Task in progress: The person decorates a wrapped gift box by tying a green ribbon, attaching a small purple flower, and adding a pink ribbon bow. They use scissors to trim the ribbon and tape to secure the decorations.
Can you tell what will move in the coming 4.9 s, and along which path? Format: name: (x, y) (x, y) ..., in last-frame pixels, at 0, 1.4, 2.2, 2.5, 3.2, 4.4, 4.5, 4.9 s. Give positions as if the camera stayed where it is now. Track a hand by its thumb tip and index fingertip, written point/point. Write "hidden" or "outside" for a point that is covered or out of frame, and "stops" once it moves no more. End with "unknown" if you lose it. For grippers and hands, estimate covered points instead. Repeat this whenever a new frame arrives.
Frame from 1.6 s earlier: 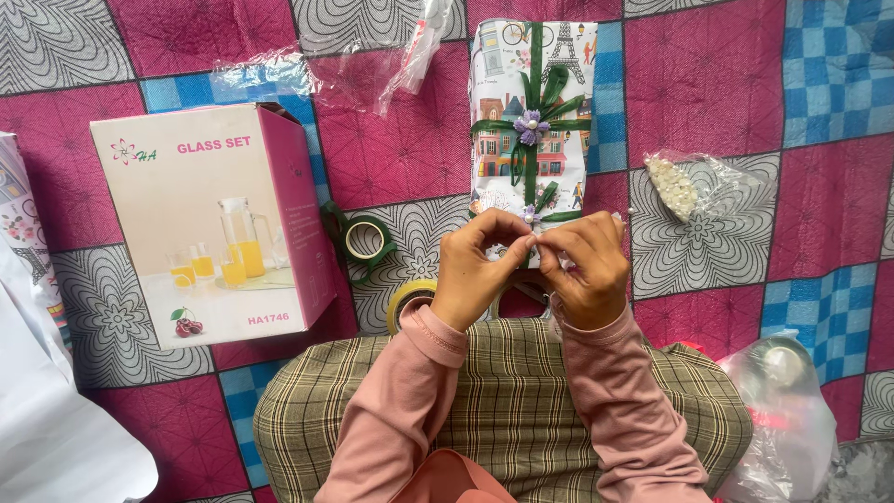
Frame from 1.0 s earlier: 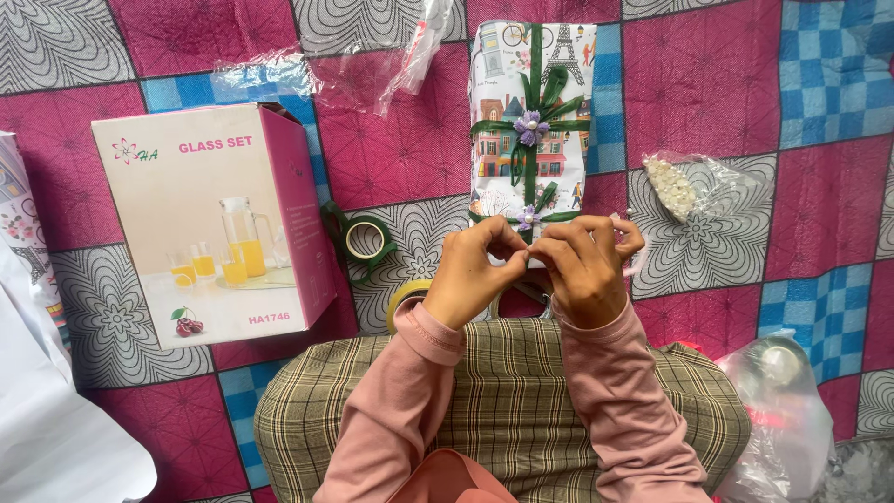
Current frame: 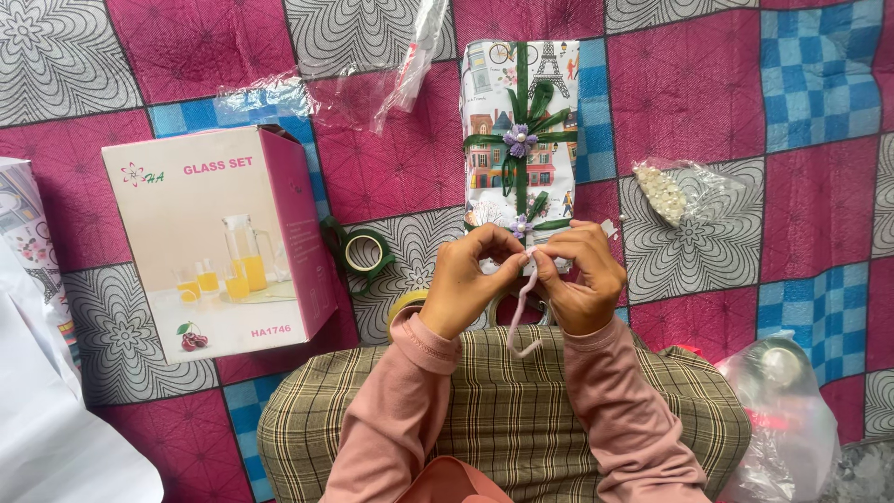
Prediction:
left hand: (524, 258)/(518, 251) (520, 253)/(518, 233) (515, 252)/(503, 237) (517, 264)/(509, 244) (531, 261)/(516, 244) (521, 248)/(503, 238) (520, 248)/(505, 239) (513, 240)/(509, 225)

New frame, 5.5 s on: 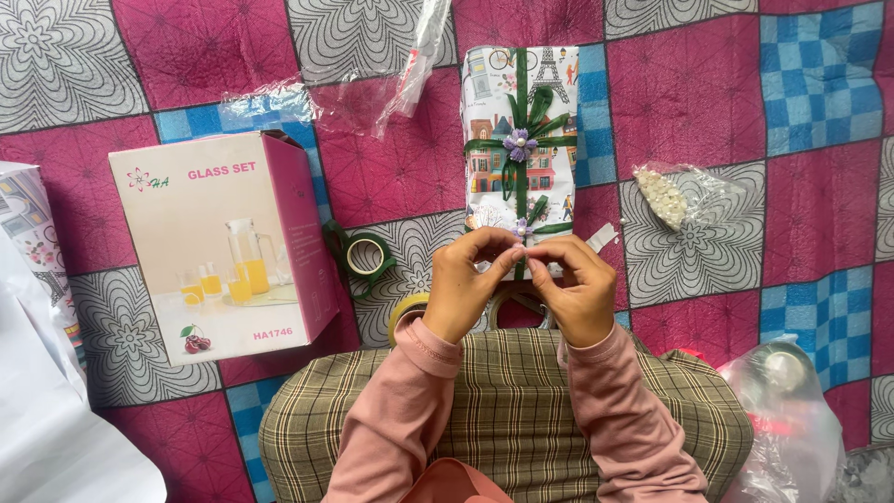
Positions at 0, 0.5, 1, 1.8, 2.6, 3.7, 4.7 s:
pink pipe-cleaner bow: (522, 250) (528, 267) (534, 285) (525, 263) (516, 249) (524, 251) (531, 252)
left hand: (519, 252)/(514, 242) (521, 269)/(520, 263) (523, 291)/(523, 284) (519, 267)/(517, 261) (513, 254)/(511, 249) (519, 255)/(510, 240) (519, 254)/(518, 244)
right hand: (530, 262)/(530, 250) (524, 273)/(532, 259) (526, 283)/(539, 268) (525, 259)/(532, 258) (521, 264)/(520, 247) (530, 258)/(528, 249) (540, 257)/(539, 248)

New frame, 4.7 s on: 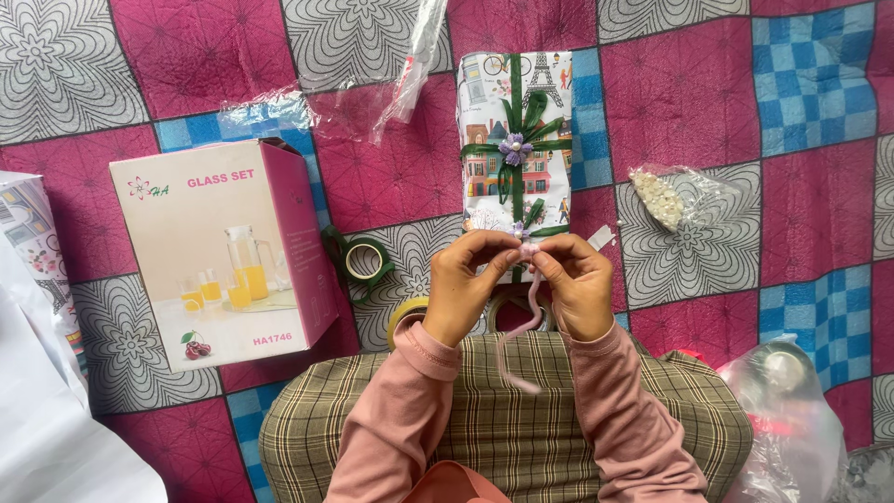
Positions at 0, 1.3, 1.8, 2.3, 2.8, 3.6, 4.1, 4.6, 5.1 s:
pink pipe-cleaner bow: (528, 251) (530, 252) (532, 256) (533, 254) (536, 249) (541, 254) (544, 265) (537, 272) (523, 253)
left hand: (516, 254)/(515, 243) (520, 259)/(520, 247) (523, 258)/(521, 251) (522, 264)/(521, 253) (520, 259)/(516, 249) (529, 270)/(527, 260) (534, 278)/(531, 269) (526, 277)/(529, 267) (519, 261)/(514, 252)
right hand: (538, 256)/(537, 247) (538, 257)/(538, 246) (542, 262)/(542, 253) (545, 260)/(547, 252) (542, 260)/(546, 241) (543, 259)/(553, 256) (548, 265)/(556, 266) (532, 277)/(545, 270) (539, 268)/(544, 245)

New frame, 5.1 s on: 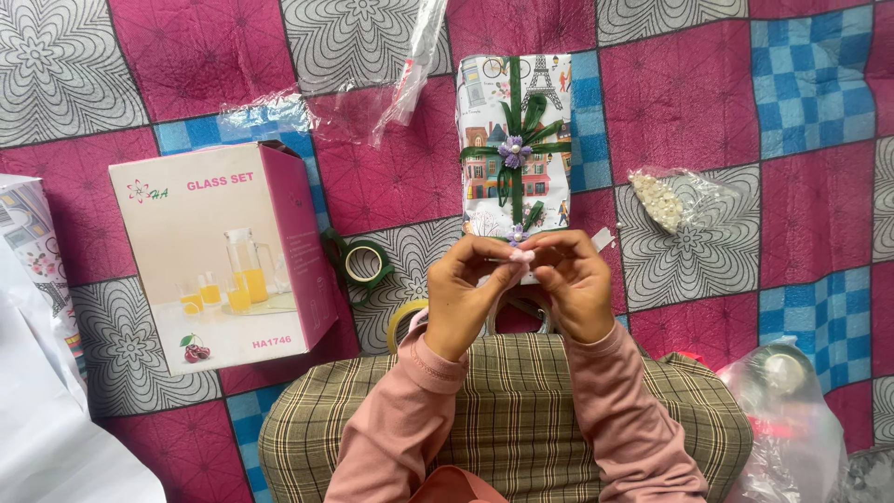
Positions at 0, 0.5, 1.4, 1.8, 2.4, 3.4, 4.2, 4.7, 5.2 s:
pink pipe-cleaner bow: (522, 257) (517, 261) (391, 318) (155, 371) (527, 493) (459, 278) (495, 293) (513, 308) (518, 308)
black-handled scissors: hidden hidden hidden (606, 327) (522, 436) outside (536, 361) (536, 352) (539, 348)
left hand: (518, 265)/(513, 256) (523, 265)/(518, 246) (378, 314)/(371, 313) (168, 380)/(173, 368) (497, 483)/(498, 499) (445, 269)/(443, 261) (489, 294)/(490, 287) (506, 307)/(506, 297) (511, 307)/(511, 296)
right hand: (538, 272)/(543, 249) (513, 271)/(509, 258) (561, 320)/(560, 294) (632, 355)/(617, 332) (455, 451)/(498, 429) outside (530, 429)/(512, 356) (524, 407)/(514, 341) (524, 401)/(517, 341)

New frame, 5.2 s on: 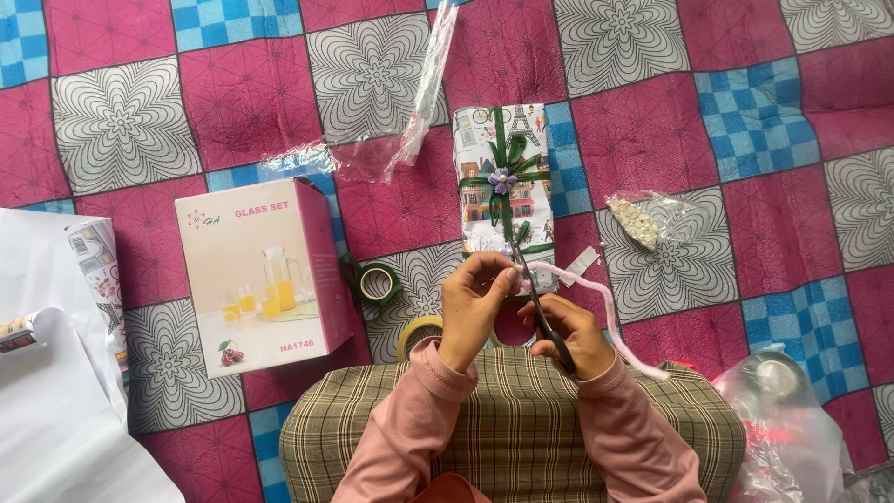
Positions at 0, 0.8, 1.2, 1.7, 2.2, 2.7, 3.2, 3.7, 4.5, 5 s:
pink pipe-cleaner bow: (518, 272) (517, 272) (515, 274) (512, 273) (510, 275) (507, 274) (520, 276) (537, 289) (541, 302) (536, 312)
black-handled scissors: (541, 313) (541, 314) (537, 315) (534, 314) (527, 316) (536, 321) (562, 289) (567, 262) stops
left hand: (513, 272)/(512, 265) (513, 269)/(514, 265) (511, 270)/(512, 267) (507, 268)/(509, 266) (505, 269)/(506, 266) (504, 270)/(505, 265) (515, 273)/(515, 264) (532, 288)/(530, 279) (534, 298)/(538, 292) (534, 308)/(530, 302)
right hand: (532, 355)/(523, 314) (522, 340)/(528, 316) (519, 338)/(524, 321) (514, 333)/(520, 322) (508, 334)/(513, 325) (512, 333)/(521, 318) (568, 298)/(576, 284) (544, 301)/(550, 289) (554, 303)/(555, 296) (556, 313)/(547, 304)

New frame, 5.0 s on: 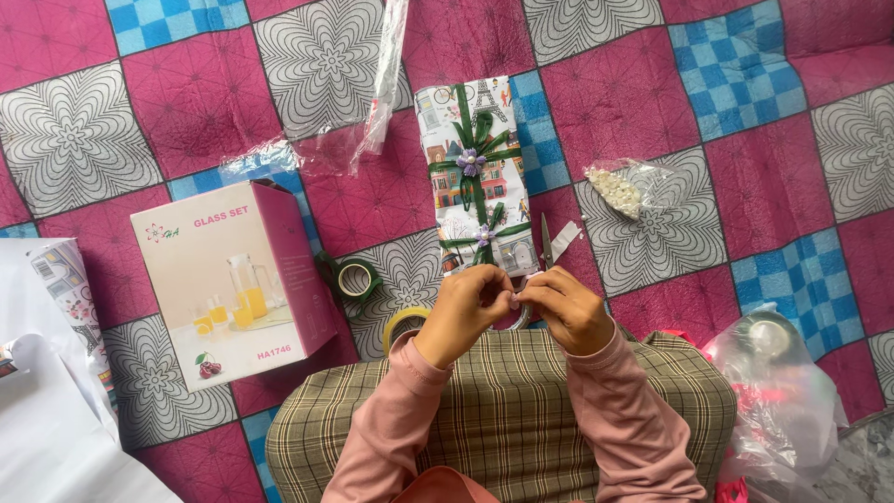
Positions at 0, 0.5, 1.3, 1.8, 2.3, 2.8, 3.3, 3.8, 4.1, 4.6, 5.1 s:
pink pipe-cleaner bow: (514, 299) (517, 300) (522, 285) (515, 280) (517, 277) (519, 276) (509, 273) (505, 269) (514, 269) (489, 252) (408, 225)
left hand: (511, 295)/(507, 289) (509, 305)/(507, 297) (517, 306)/(518, 272) (507, 284)/(506, 270) (508, 283)/(506, 272) (511, 287)/(508, 276) (510, 281)/(504, 264) (504, 275)/(487, 251) (507, 273)/(485, 248) (485, 255)/(461, 240) (406, 232)/(381, 222)
right hand: (535, 298)/(524, 290) (525, 311)/(524, 299) (534, 286)/(534, 261) (529, 290)/(526, 277) (522, 290)/(526, 280) (523, 283)/(527, 275) (520, 279)/(521, 272) (519, 278)/(513, 269) (522, 278)/(515, 271) (578, 250)/(581, 233) (635, 221)/(640, 211)

